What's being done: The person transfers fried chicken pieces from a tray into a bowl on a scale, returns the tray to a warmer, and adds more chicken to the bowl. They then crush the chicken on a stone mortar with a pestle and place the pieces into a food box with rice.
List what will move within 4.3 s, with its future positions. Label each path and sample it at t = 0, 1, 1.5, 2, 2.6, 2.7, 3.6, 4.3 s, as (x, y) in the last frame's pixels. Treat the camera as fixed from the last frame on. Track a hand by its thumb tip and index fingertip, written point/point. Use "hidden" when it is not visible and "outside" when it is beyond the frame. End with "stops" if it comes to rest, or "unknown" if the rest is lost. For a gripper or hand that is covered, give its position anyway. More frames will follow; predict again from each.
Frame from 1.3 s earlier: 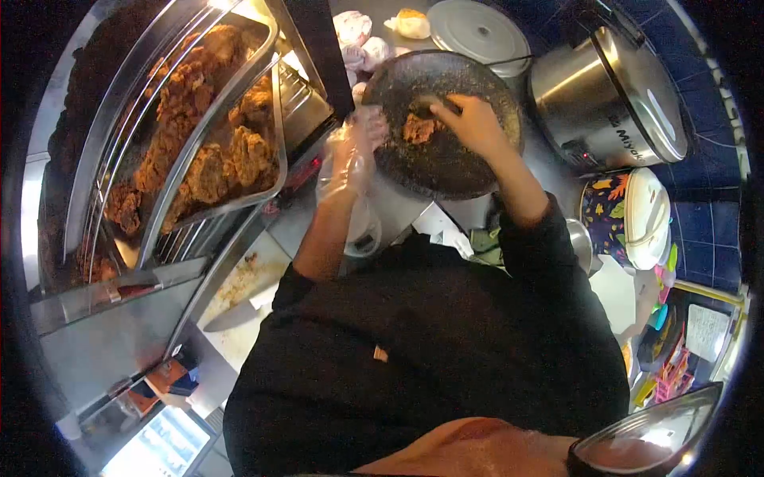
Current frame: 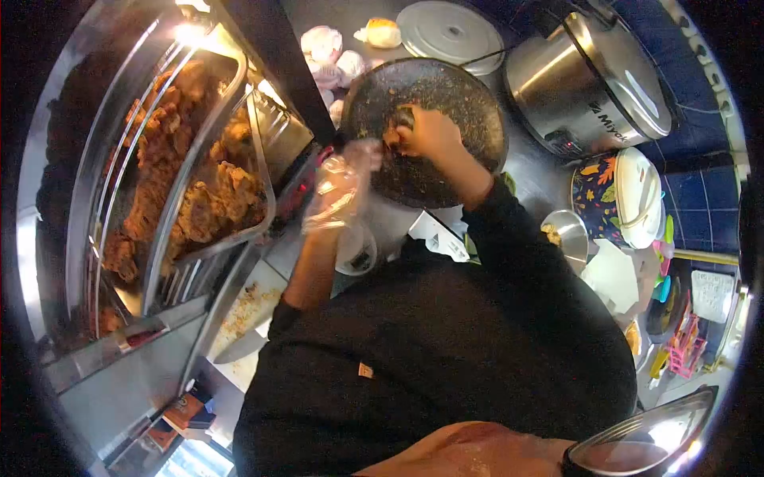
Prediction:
dark stone pestle: (406, 118) (426, 93) hidden hidden (481, 160) stops
fried chicken piece: (395, 137) (395, 137) (444, 127) (484, 145) (533, 171) (615, 259) (629, 342) (623, 331)
paper food box with rice: (612, 278) (612, 278) (612, 278) (612, 278) (612, 278) (612, 278) (612, 278) (598, 296)
left hand: (365, 150)/(371, 142) (399, 176)/(386, 159) (439, 145)/(444, 110) (437, 163)/(436, 140) (518, 122)/(512, 131) (599, 213)/(592, 205) (596, 328)/(599, 313) (588, 318)/(586, 308)
right hand: (398, 115)/(418, 102) (415, 107)/(436, 94) (468, 137)/(482, 123) (477, 167)/(477, 150) (537, 334)/(553, 318) (543, 350)/(558, 336) (584, 358)/(593, 350) (590, 313)/(586, 314)

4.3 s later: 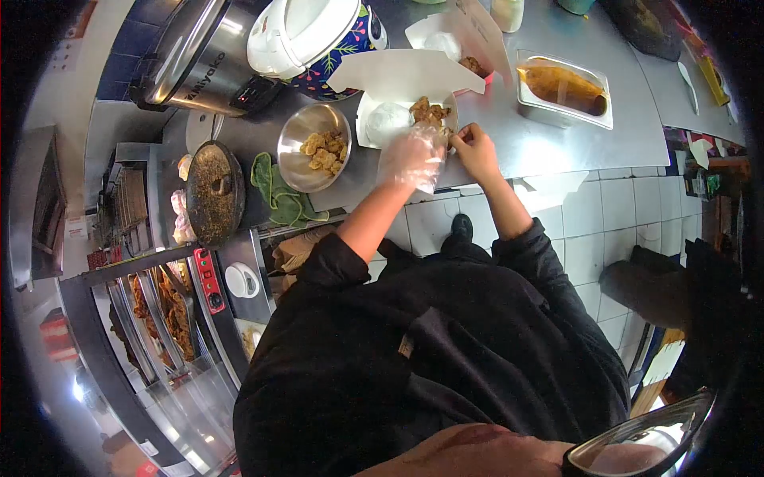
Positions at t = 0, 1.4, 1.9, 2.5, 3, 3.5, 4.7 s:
fried chicken piece: (430, 117) (543, 204) (593, 236) (652, 233) hidden hidden hidden
paper food box with rice: (406, 118) (533, 190) (591, 222) (654, 215) (625, 69) hidden hidden
left hand: (439, 146)/(430, 138) (478, 194)/(474, 174) (498, 207)/(497, 194) (490, 200)/(490, 190) (410, 220)/(412, 197) (282, 330)/(300, 297) (263, 449)/(255, 433)
right hand: (452, 134)/(459, 137) (564, 228)/(568, 208) (602, 274)/(611, 244) (649, 266)/(658, 247) (631, 149)/(627, 147) (296, 295)/(292, 289) (251, 391)/(248, 389)

